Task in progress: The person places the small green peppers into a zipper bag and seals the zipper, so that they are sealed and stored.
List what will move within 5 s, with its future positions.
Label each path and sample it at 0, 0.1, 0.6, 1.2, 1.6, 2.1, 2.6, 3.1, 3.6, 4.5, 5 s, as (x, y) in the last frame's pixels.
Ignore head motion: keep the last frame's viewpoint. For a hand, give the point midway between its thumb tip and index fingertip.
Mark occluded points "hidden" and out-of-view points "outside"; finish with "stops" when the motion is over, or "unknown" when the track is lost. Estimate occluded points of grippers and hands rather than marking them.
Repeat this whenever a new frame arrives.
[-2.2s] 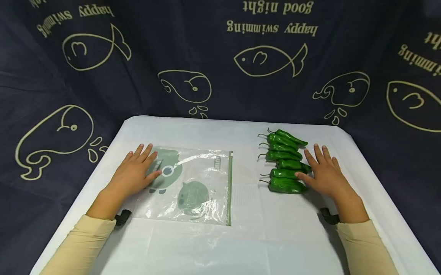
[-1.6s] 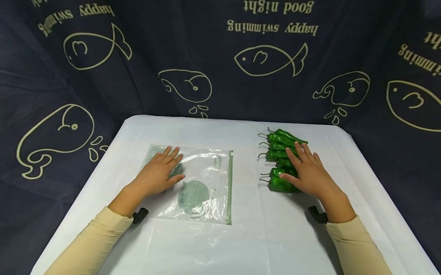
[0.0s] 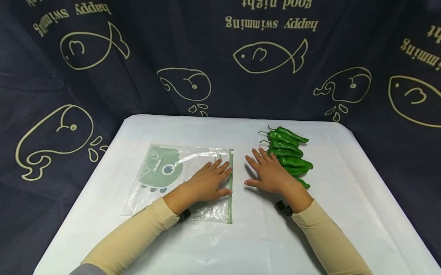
clear zipper bag with green cartoon print: (183, 182) (183, 182) (182, 182) (180, 181) (179, 179) (175, 175) (173, 172) stops
left hand: (233, 181) (235, 182) (234, 187) (229, 186) (227, 185) (223, 182) stops

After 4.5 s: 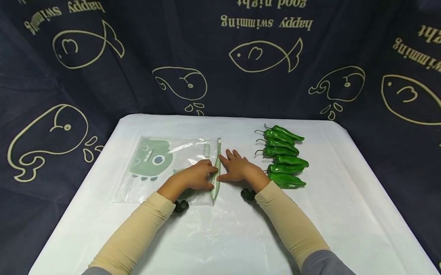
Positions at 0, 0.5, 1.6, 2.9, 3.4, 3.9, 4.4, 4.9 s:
left hand: (216, 180) (217, 178) (216, 181) (202, 158) (198, 153) (199, 155) (202, 160) (203, 161)

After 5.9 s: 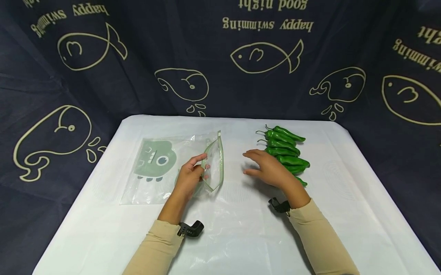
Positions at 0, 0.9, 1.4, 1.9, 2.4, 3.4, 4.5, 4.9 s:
small green pepper: (302, 183) (302, 183) (302, 183) (286, 182) (286, 184) (279, 184) (258, 174) (251, 173)
right hand: (244, 164) (279, 173) (288, 179) (289, 181) (287, 184) (281, 185) (261, 176) (252, 176)

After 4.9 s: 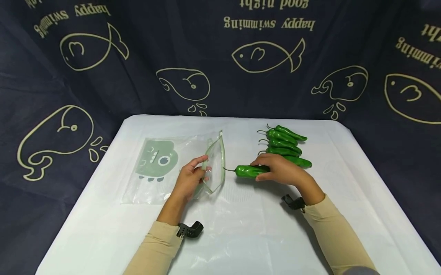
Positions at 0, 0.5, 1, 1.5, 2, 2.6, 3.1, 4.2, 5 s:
small green pepper: (252, 172) (240, 170) (232, 174) (226, 178) (219, 181) (216, 182) (216, 183) (211, 184) (205, 183)
right hand: (254, 175) (241, 173) (232, 178) (226, 181) (221, 185) (222, 182) (225, 184) (220, 184) (217, 184)

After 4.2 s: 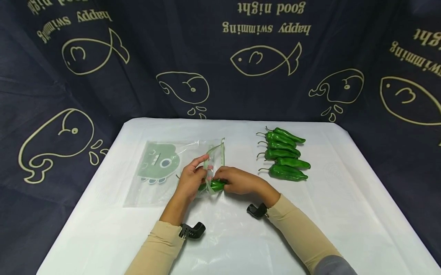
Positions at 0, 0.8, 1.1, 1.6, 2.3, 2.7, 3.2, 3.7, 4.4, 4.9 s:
small green pepper: (210, 186) (204, 184) (203, 185) stops
right hand: (220, 186) (217, 186) (216, 186) (214, 187) (234, 176) (258, 174) (281, 171) (291, 173) (291, 177) (287, 177)

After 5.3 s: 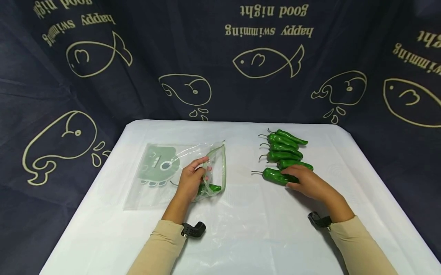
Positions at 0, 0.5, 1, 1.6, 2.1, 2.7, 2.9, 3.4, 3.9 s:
small green pepper: (280, 177) (271, 177) (251, 172) (227, 176) (218, 179) (211, 181) stops
right hand: (286, 180) (279, 178) (260, 175) (235, 178) (223, 182) stops

